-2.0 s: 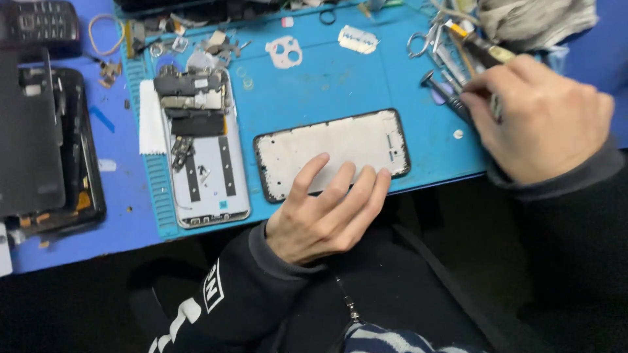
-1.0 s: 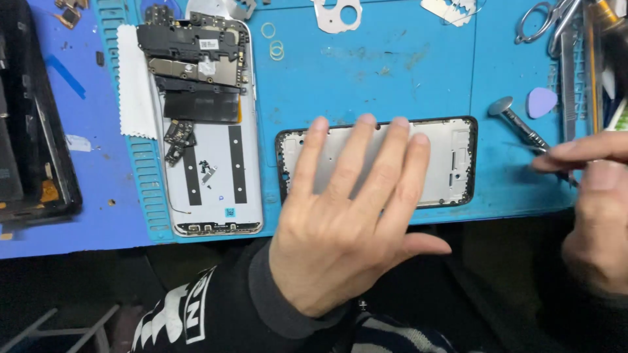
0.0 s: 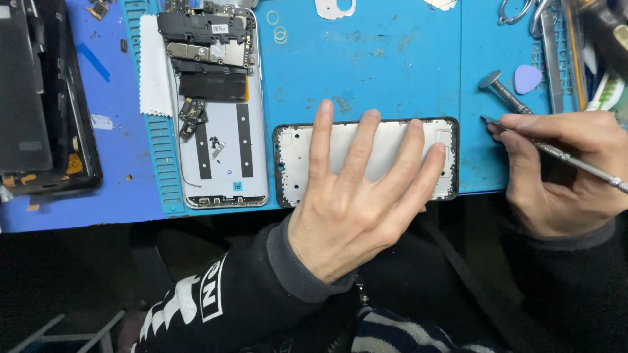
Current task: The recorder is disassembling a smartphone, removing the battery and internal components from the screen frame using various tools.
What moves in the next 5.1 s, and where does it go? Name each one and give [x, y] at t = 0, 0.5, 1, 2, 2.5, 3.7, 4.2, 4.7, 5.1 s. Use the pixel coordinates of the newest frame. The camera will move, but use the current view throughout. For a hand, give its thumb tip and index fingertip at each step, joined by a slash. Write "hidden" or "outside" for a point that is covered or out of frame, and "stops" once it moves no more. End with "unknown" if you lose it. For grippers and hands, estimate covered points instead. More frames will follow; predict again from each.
phone screen frame with silver plate: [366, 162] [363, 165] [361, 170] [363, 173] [362, 172] [365, 176] [368, 173] [363, 174] [363, 174]
double-ended metal pry tool: [561, 156] [556, 183] [537, 221] [536, 195] [517, 191] [526, 180] [515, 175] [549, 161] [596, 143]
left hand: [412, 185]/[430, 147] [412, 180]/[416, 142] [403, 184]/[419, 149] [406, 193]/[420, 155] [404, 191]/[419, 154] [406, 202]/[416, 166] [410, 204]/[414, 165] [405, 201]/[419, 163] [405, 197]/[417, 165]
right hand: [515, 128]/[533, 116] [510, 148]/[528, 143] [496, 178]/[488, 173] [496, 164]/[483, 164] [478, 169]/[469, 167] [473, 160]/[484, 156] [462, 150]/[471, 147] [495, 156]/[501, 141] [569, 146]/[558, 147]

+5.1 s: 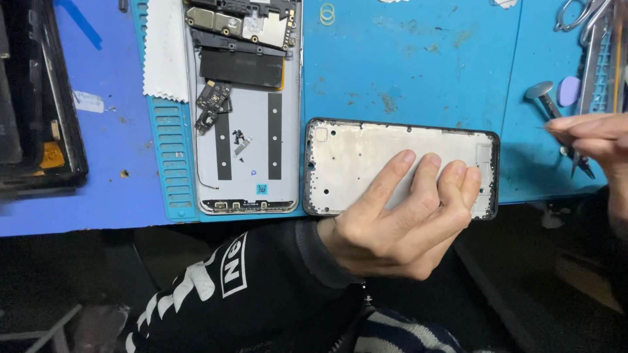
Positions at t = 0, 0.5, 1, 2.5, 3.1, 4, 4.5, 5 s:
double-ended metal pry tool: [610, 150] [586, 175] [562, 167] [553, 219] [566, 215] [550, 222] [577, 197] [587, 182]
left hand: [449, 199]/[470, 165] [446, 205]/[467, 174] [448, 209]/[465, 178] [438, 206]/[464, 178] [441, 204]/[465, 179] [445, 218]/[463, 181] [445, 210]/[464, 182] [446, 209]/[461, 183]
right hand: [581, 150]/[574, 152] [517, 149]/[530, 147] [501, 143]/[538, 142] [516, 199]/[500, 183] [518, 192]/[510, 177] [509, 197]/[493, 181] [520, 163]/[515, 168] [508, 165]/[535, 156]

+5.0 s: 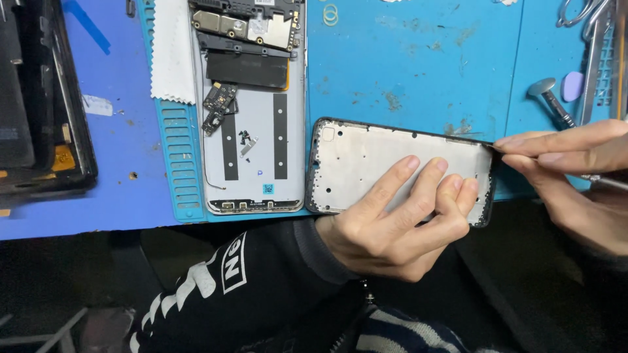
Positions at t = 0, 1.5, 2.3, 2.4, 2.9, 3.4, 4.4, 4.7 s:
double-ended metal pry tool: [589, 176] [565, 171] [547, 168] [559, 166] [555, 166] [553, 157] [596, 205] [579, 213]
left hand: [449, 203]/[464, 177] [451, 214]/[466, 179] [449, 218]/[464, 180] [445, 212]/[464, 180] [451, 216]/[461, 181] [447, 219]/[455, 184] [456, 198]/[460, 178] [463, 213]/[475, 180]
right hand: [510, 161]/[536, 152] [493, 149]/[541, 151] [478, 147]/[527, 143] [487, 150]/[515, 149] [487, 146]/[529, 145] [479, 136]/[519, 133] [545, 171]/[553, 170] [529, 179]/[504, 167]

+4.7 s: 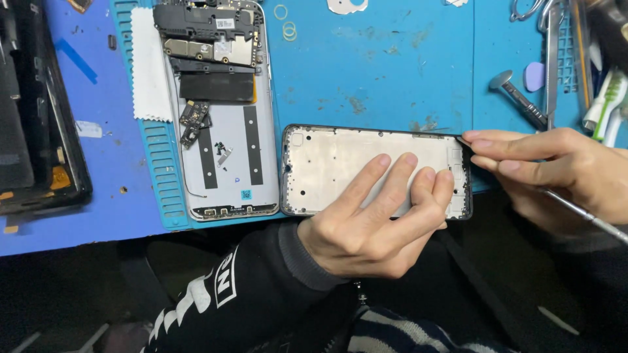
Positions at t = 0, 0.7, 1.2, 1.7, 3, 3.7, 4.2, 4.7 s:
phone screen frame with silver plate: [377, 173] [371, 174] [371, 176] [372, 176] [376, 181] [378, 180] [381, 180] [387, 182]
double-ended metal pry tool: [555, 197] [527, 198] [536, 193] [550, 189] [524, 187] [493, 190] [506, 193] [479, 190]
left hand: [431, 202]/[439, 170] [420, 199]/[428, 175] [419, 202]/[433, 175] [418, 201]/[431, 174] [419, 216]/[420, 187] [419, 224]/[411, 195] [420, 226]/[416, 195] [418, 235]/[411, 207]
right hand: [507, 167]/[482, 158] [477, 170]/[485, 159] [481, 158]/[493, 157] [498, 157]/[489, 154] [452, 156]/[460, 156] [431, 161]/[452, 160] [436, 161]/[452, 160] [415, 165]/[421, 155]

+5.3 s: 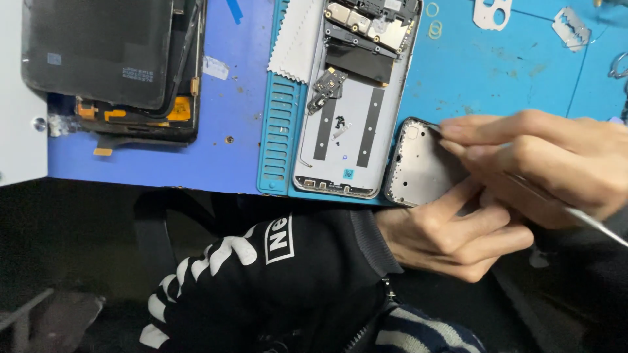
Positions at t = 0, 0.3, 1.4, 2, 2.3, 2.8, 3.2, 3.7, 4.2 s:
double-ended metal pry tool: [542, 193] [534, 187] [542, 192] [530, 201] [524, 217] [526, 207] [528, 207] [525, 200] [525, 187]
left hand: [492, 231]/[487, 205] [493, 231]/[488, 207] [497, 230]/[492, 208] [495, 232]/[488, 211] [499, 223]/[488, 213] [501, 226]/[484, 213] [494, 224]/[482, 220] [493, 236]/[481, 217] [486, 239]/[488, 215]
right hand: [476, 164]/[485, 154] [470, 160]/[484, 153] [468, 164]/[471, 148] [461, 162]/[471, 151] [456, 165]/[473, 155] [453, 153]/[471, 152] [454, 170]/[466, 164] [435, 139]/[467, 144] [438, 149]/[460, 143]

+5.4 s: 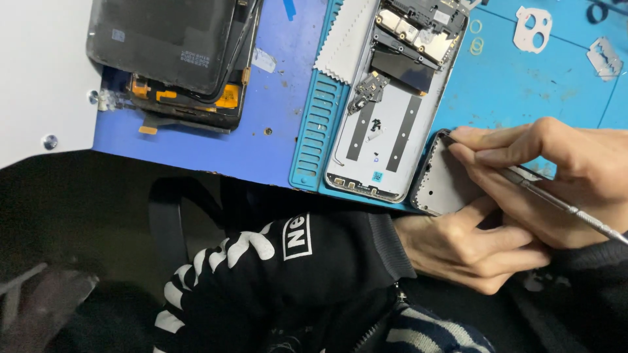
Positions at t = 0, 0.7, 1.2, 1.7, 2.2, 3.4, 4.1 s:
phone screen frame with silver plate: [480, 191] [498, 191] [551, 204] [528, 205] [517, 196] [490, 186] [488, 187]
double-ended metal pry tool: [553, 200] [574, 135] [564, 123] stops
black curved tweezers: hidden hidden outside outside [619, 148] [563, 149] [558, 141]
left hand: [501, 254]/[518, 228] [533, 240]/[563, 220] [559, 248]/[593, 225] [532, 232]/[560, 219] [524, 237]/[541, 213] [501, 245]/[509, 210] [502, 242]/[507, 210]
right hand: [466, 155]/[492, 153] [603, 194]/[614, 175] outside outside [594, 157]/[614, 139] [513, 133]/[531, 145] [526, 129]/[546, 127]

